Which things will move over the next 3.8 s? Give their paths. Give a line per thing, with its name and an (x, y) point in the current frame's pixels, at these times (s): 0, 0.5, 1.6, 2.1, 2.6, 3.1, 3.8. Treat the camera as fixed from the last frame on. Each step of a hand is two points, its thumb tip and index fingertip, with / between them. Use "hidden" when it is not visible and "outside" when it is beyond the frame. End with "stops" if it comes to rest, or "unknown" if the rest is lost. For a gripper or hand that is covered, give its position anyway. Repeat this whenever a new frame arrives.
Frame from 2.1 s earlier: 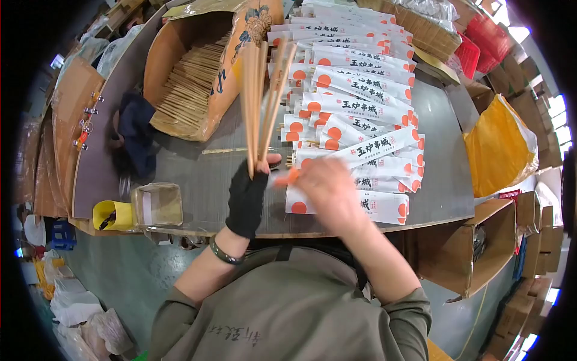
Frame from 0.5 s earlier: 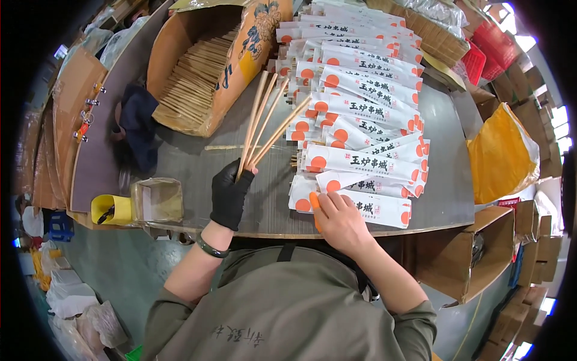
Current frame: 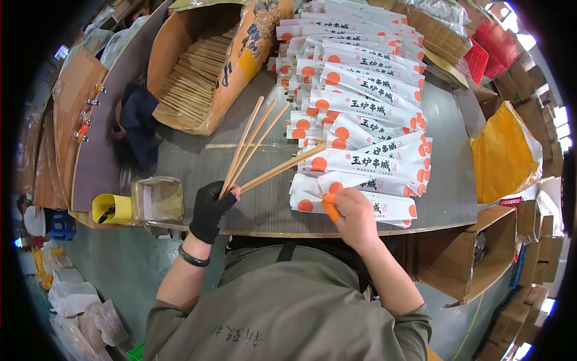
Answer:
bunch of wooden chopsticks: (248, 153) (241, 160) (265, 164) (259, 176) (163, 119) (178, 101) (198, 81)
pile of sleeved chopsticks: (356, 92) (356, 92) (356, 92) (356, 92) (348, 83) (348, 64) (361, 61)
white printed paper sleeve: (368, 199) (370, 192) (367, 138) (367, 138) hidden hidden hidden
white printed paper sleeve: hidden hidden (369, 199) (353, 202) hidden hidden hidden
left hand: (235, 191)/(237, 190) (220, 202)/(222, 205) (243, 200)/(248, 196) (243, 204)/(247, 193) (170, 151)/(180, 147) (202, 71)/(188, 89) (198, 66)/(200, 72)
right hand: (325, 209)/(329, 201) (341, 197)/(346, 196) (326, 209)/(331, 203) (321, 202)/(324, 197) (354, 161)/(352, 125) (352, 119)/(353, 89) (355, 121)/(360, 92)

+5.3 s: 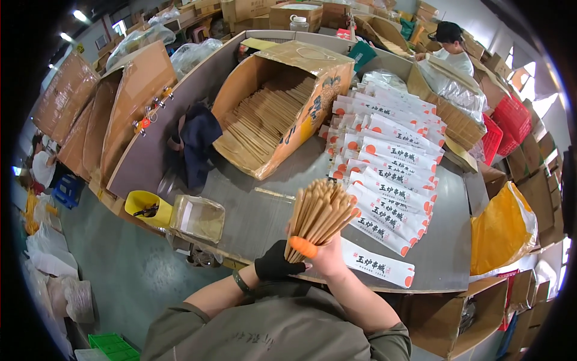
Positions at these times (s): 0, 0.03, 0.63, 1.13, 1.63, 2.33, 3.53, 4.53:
bunch of wooden chopsticks: (316, 219) (318, 216) (296, 188) (295, 189) (312, 220) (292, 191) (288, 196) (280, 187)
white printed paper sleeve: hidden hidden hidden (368, 262) (374, 264) (368, 267) (382, 261) (381, 226)
left hand: (309, 261)/(311, 242) (309, 262)/(311, 244) (305, 250)/(316, 235) (304, 249)/(313, 235) (266, 211)/(270, 198) (287, 234)/(284, 227) (265, 232)/(263, 219) (276, 226)/(271, 216)
right hand: (291, 246)/(298, 210) (296, 244)/(303, 207) (350, 265)/(355, 247) (345, 270)/(351, 258) (347, 271)/(352, 256) (346, 270)/(346, 259) (366, 259)/(370, 254) (344, 258)/(350, 255)

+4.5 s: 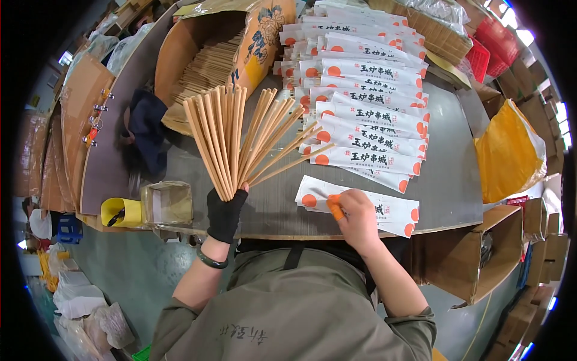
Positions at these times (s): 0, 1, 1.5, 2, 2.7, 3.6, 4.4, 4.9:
bunch of wooden chopsticks: (239, 143) (245, 164) (256, 118) (245, 133) (246, 153) (254, 135) (252, 144) (270, 112)
white printed paper sleeve: (365, 206) (377, 200) (366, 179) (369, 159) (369, 159) hidden hidden hidden
white printed paper sleeve: hidden hidden hidden (362, 212) (377, 198) (365, 160) stops
white printed paper sleeve: hidden hidden hidden hidden hidden (363, 207) (380, 195) (367, 184)
left hand: (245, 187)/(239, 178) (228, 192)/(217, 179) (279, 175)/(278, 170) (255, 182)/(251, 174) (238, 201)/(233, 189) (260, 184)/(251, 175) (237, 192)/(231, 178) (287, 178)/(289, 172)
right hand: (331, 206)/(337, 201) (347, 200)/(355, 198) (312, 198)/(310, 185) (326, 218)/(325, 207) (343, 198)/(353, 196) (331, 213)/(332, 205) (355, 196)/(360, 191) (318, 193)/(318, 186)

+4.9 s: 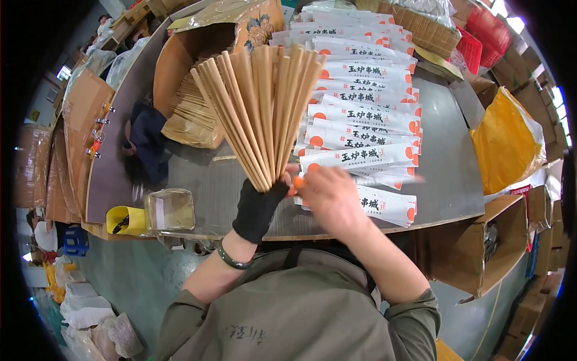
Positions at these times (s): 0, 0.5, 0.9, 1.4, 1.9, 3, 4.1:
bunch of wooden chopsticks: (261, 117) (248, 139) (244, 150) (246, 113) (240, 139) (244, 134) (251, 125)
white printed paper sleeve: (361, 180) (352, 139) stops
white printed paper sleeve: hidden (361, 208) (374, 196) (356, 158) (363, 156) (363, 156) hidden
white printed paper sleeve: hidden hidden hidden hidden (365, 202) (371, 161) (371, 161)
white printed paper sleeve: hidden hidden hidden hidden hidden (358, 205) (355, 150)
left hand: (282, 179)/(284, 174) (257, 183)/(251, 177) (241, 196)/(236, 186) (267, 170)/(267, 167) (247, 187)/(241, 178) (256, 179)/(253, 176) (260, 172)/(255, 169)
right hand: (312, 193)/(312, 186) (329, 213)/(328, 206) (344, 192)/(354, 193) (323, 187)/(323, 169) (332, 205)/(334, 197) (331, 215)/(326, 201) (327, 215)/(324, 198)

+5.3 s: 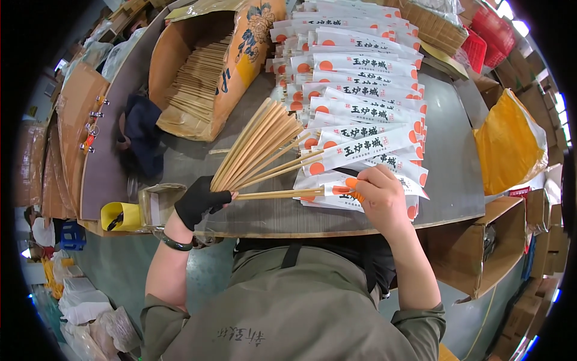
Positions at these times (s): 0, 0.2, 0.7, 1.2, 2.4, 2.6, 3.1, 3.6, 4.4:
bunch of wooden chopsticks: (252, 147) (258, 135) (265, 118) (238, 137) (228, 131) (240, 137) (251, 134) (243, 125) (237, 141)
white printed paper sleeve: (374, 188) (369, 179) (351, 160) stops
white printed paper sleeve: hidden hidden (357, 195) (365, 199) (377, 184) (377, 186) (370, 188) (363, 117) (363, 117)
white printed paper sleeve: hidden hidden hidden hidden hidden hidden hidden (364, 197) (379, 184)
left hand: (235, 194)/(231, 195) (249, 185)/(250, 185) (270, 168)/(266, 168) (249, 182)/(245, 177) (232, 191)/(230, 186) (233, 195)/(229, 188) (245, 189)/(244, 186) (254, 172)/(252, 171) (236, 189)/(232, 182)
right hand: (357, 191)/(355, 187) (336, 200)/(331, 191) (327, 211)/(317, 176) (328, 214)/(326, 205) (341, 187)/(351, 183) (340, 192)/(349, 187) (330, 197)/(334, 189) (333, 213)/(327, 201) (345, 185)/(351, 182)

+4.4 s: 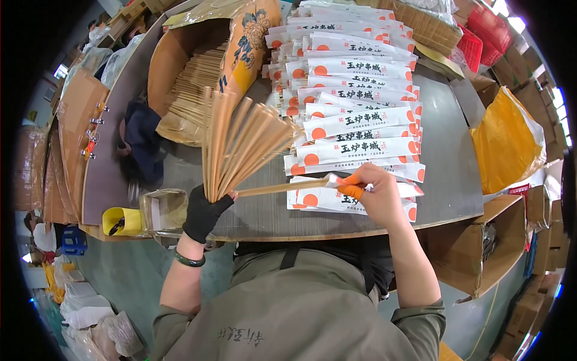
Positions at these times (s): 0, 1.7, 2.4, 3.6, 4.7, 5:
bunch of wooden chopsticks: (234, 147) (260, 151) (244, 144) (249, 155) (208, 127) (214, 116)
white printed paper sleeve: (374, 186) (367, 140) (367, 140) (367, 140) (367, 140) hidden
white printed paper sleeve: hidden (358, 192) (360, 147) stops
white printed paper sleeve: hidden hidden (363, 209) (376, 197) (362, 159) (365, 124)
left hand: (234, 194)/(230, 187) (247, 189)/(244, 184) (252, 187)/(248, 184) (235, 204)/(231, 198) (254, 156)/(265, 157) (253, 159)/(255, 158)
right hand: (341, 188)/(347, 185) (327, 198)/(330, 191) (331, 212)/(328, 203) (344, 201)/(352, 195) (317, 177)/(317, 171) (333, 169)/(331, 142)

